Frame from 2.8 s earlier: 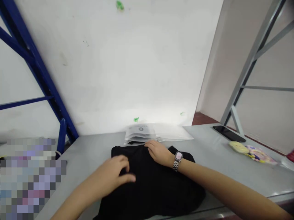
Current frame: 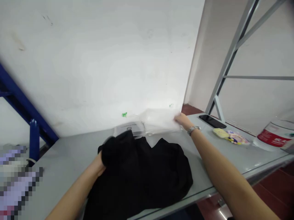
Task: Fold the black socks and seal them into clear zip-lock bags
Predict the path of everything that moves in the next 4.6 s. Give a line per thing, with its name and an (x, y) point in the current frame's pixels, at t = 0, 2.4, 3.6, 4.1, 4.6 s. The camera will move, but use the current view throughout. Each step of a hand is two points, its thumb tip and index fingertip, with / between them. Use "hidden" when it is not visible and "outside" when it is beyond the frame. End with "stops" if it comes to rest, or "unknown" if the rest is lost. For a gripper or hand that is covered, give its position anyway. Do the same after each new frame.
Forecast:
black fabric sock: (117, 147) (131, 144) (101, 153) (138, 160) (123, 119)
clear zip-lock bag: (158, 120) (160, 125) stops
left hand: (123, 145)/(122, 147) (122, 146)/(122, 140) (63, 131)/(59, 126) (110, 145)/(108, 141) (77, 116)/(75, 110)
right hand: (174, 114)/(173, 115) (152, 126)/(149, 128) (150, 149)/(149, 145) (171, 141)/(169, 134) (180, 116)/(178, 105)

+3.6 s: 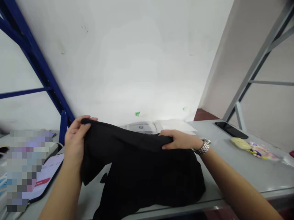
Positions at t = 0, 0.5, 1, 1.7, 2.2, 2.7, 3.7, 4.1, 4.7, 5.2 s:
black fabric sock: (125, 144) (152, 156) (146, 116) (148, 161) (138, 161) (146, 177) (146, 177) (146, 177) hidden hidden
black fabric sock: hidden (139, 131) (139, 131) (139, 131) (139, 131) (136, 133) (136, 148) (156, 116) (147, 160) (143, 155)
clear zip-lock bag: (140, 128) (140, 128) (140, 128) (140, 128) (140, 128) (136, 130) (133, 145) (123, 140) (143, 125) (173, 127)
left hand: (93, 122)/(89, 117) (126, 140)/(123, 135) (106, 110)/(105, 104) (129, 151)/(119, 158) (117, 133)/(115, 141) (123, 136)/(124, 144) (127, 136)/(129, 134) (107, 129)/(109, 129) (133, 142)/(134, 135) (144, 163)/(146, 158)
right hand: (163, 148)/(163, 144) (185, 143)/(182, 136) (197, 119)/(196, 109) (183, 176)/(175, 165) (171, 195)/(170, 194) (145, 135)/(147, 133) (139, 146)/(139, 133) (165, 116)/(168, 107) (159, 126)/(163, 118) (177, 122)/(177, 115)

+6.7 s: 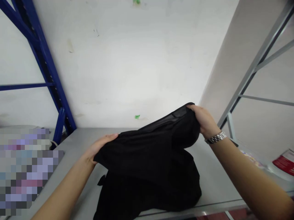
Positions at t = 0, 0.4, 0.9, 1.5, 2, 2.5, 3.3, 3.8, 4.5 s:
black fabric sock: (147, 147) (152, 161) (152, 162) (157, 162) (185, 173) (159, 161) (155, 172) (154, 177) (156, 174)
left hand: (119, 134)/(123, 137) (125, 143)/(117, 150) (125, 141)/(118, 147) (130, 136)/(125, 141) (130, 138)/(113, 103) (120, 131)/(117, 129) (119, 177)/(114, 158) unknown
right hand: (185, 109)/(185, 112) (178, 134)/(174, 130) (189, 155)/(183, 155) (191, 157)/(191, 159) (225, 140)/(224, 140) (192, 137)/(190, 132) (189, 160)/(186, 144) (198, 170)/(191, 159) (189, 159)/(189, 162)

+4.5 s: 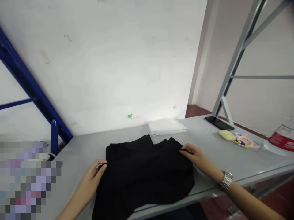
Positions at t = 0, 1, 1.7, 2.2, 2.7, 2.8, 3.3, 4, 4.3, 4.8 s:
black fabric sock: (147, 171) (151, 172) (150, 163) (125, 154) (131, 159) (137, 157) (142, 136) (165, 118) (184, 112) (193, 106)
clear zip-lock bag: (167, 126) (167, 126) (167, 126) (167, 126) (167, 126) (167, 126) (167, 126) (167, 126) (167, 125) (159, 119)
left hand: (107, 166)/(107, 168) (104, 192)/(107, 192) (137, 173)/(138, 165) unknown
right hand: (181, 151)/(182, 154) (197, 153)/(199, 159) (180, 136)/(183, 137) (109, 188)/(108, 182) (138, 142)/(133, 142) (139, 151)/(134, 145) (150, 138)/(145, 131) (169, 118)/(168, 115) (189, 112)/(188, 110) (198, 107)/(197, 105)

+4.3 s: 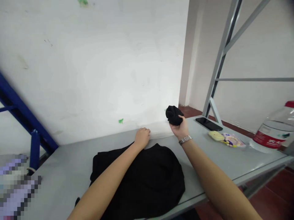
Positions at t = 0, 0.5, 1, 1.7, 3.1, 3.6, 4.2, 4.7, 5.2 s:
black fabric sock: hidden hidden hidden hidden (127, 191) (127, 191) (130, 189) (133, 174) (137, 187)
black fabric sock: (174, 115) (182, 109) (142, 134) (134, 158) (123, 139) stops
clear zip-lock bag: (158, 130) (148, 124) (128, 152) (122, 142) (122, 136) stops
left hand: (153, 133)/(152, 129) (131, 122)/(131, 127) (137, 167)/(134, 167) (120, 151)/(119, 156) (111, 195)/(114, 167) unknown
right hand: (178, 116)/(177, 113) (186, 110)/(185, 109) (146, 131)/(144, 131) (133, 154)/(133, 155) (125, 151)/(123, 146) (174, 190)/(171, 190) (163, 163)/(163, 159) (168, 152)/(169, 151) (188, 171)/(183, 161)

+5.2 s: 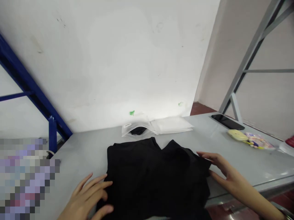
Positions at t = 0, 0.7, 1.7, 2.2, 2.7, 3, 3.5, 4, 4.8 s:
black fabric sock: (156, 180) (156, 187) (132, 160) (154, 147) (167, 123) (192, 114) (181, 116) (183, 131) hidden
clear zip-lock bag: hidden hidden hidden hidden hidden (168, 123) (168, 125) (164, 133) (180, 120)
left hand: (111, 205)/(108, 202) outside/(169, 196) (122, 153)/(125, 146) (147, 144)/(146, 132) (159, 122)/(155, 118) (172, 130)/(170, 126) (164, 124)/(163, 123) (164, 121)/(165, 122) (191, 136)/(197, 138)
right hand: (208, 170)/(201, 159) (171, 142)/(173, 145) (150, 156)/(140, 137) (157, 141)/(152, 134) (172, 118)/(165, 118) (193, 112)/(193, 110) (185, 112)/(182, 111) (179, 124)/(179, 126) unknown

